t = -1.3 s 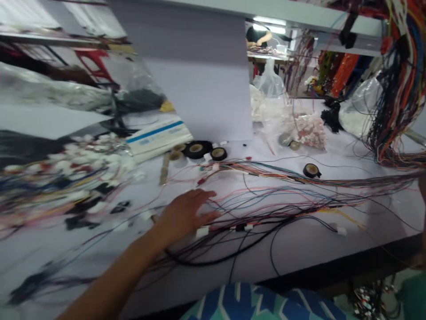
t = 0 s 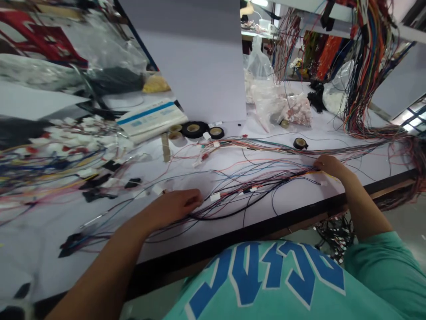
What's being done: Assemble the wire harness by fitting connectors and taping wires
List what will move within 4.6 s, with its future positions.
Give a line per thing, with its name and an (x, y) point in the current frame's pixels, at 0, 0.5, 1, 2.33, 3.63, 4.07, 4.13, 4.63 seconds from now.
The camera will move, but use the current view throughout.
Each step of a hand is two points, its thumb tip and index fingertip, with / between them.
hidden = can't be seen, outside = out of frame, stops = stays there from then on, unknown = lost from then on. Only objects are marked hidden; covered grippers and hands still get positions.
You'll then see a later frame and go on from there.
multicolored wire harness with black connector: (240, 188) (243, 193) (241, 192) (249, 190) stops
thin red wire: hidden hidden hidden hidden hidden hidden (404, 147) (309, 170)
left hand: (200, 202)/(193, 210) (196, 211)/(189, 217) (197, 210)/(189, 216) (231, 145)/(228, 146) (224, 145)/(221, 145) (223, 143)/(222, 141) (222, 141)/(223, 138) (308, 177)/(304, 158)
right hand: (316, 165)/(312, 168) (326, 157)/(323, 158) (310, 151)/(309, 154) (318, 144)/(320, 147) (347, 159)/(344, 163) outside/(414, 159) (408, 145)/(404, 156) (316, 168)/(316, 169)

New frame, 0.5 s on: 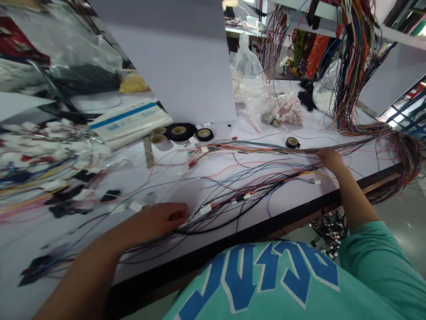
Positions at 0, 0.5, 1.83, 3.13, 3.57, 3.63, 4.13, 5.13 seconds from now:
thin red wire: hidden hidden hidden hidden hidden (390, 143) (302, 168) (267, 130)
left hand: (185, 218)/(178, 225) (186, 217)/(178, 224) (221, 147)/(218, 147) (213, 147)/(211, 147) (212, 144)/(211, 142) (212, 142)/(213, 139) (301, 175)/(297, 157) (202, 115)/(202, 123)
right hand: (318, 154)/(315, 155) (303, 149)/(302, 152) (309, 143)/(312, 145) (338, 156)/(336, 159) (410, 139)/(399, 154) (393, 140)/(390, 151) (308, 166)/(309, 168) (319, 143)/(314, 143)

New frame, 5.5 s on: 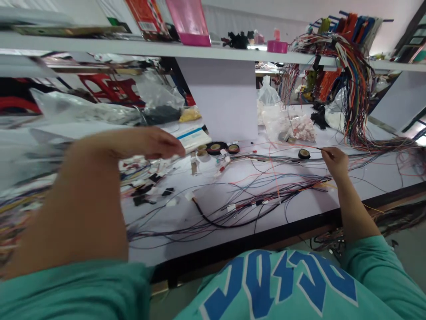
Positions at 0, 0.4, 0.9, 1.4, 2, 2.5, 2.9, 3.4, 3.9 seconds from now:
thin red wire: (273, 156) (276, 159) (297, 153) (300, 157) (290, 158) (277, 157) (282, 164) (260, 173) (247, 179)
left hand: (184, 152)/(189, 151) (244, 187)/(247, 185) (287, 157)/(287, 159) (290, 158)/(291, 161) (284, 141)/(289, 149) (245, 132)/(259, 142) (260, 167)/(258, 170) (190, 185)/(186, 188) (135, 200)/(132, 204)
right hand: (321, 153)/(317, 152) (316, 156)/(315, 154) (315, 158)/(314, 157) (312, 160)/(310, 160) (309, 163)/(306, 164) (307, 165)/(307, 165) (311, 163)/(311, 164) (324, 164)/(325, 163) (329, 165)/(330, 164)

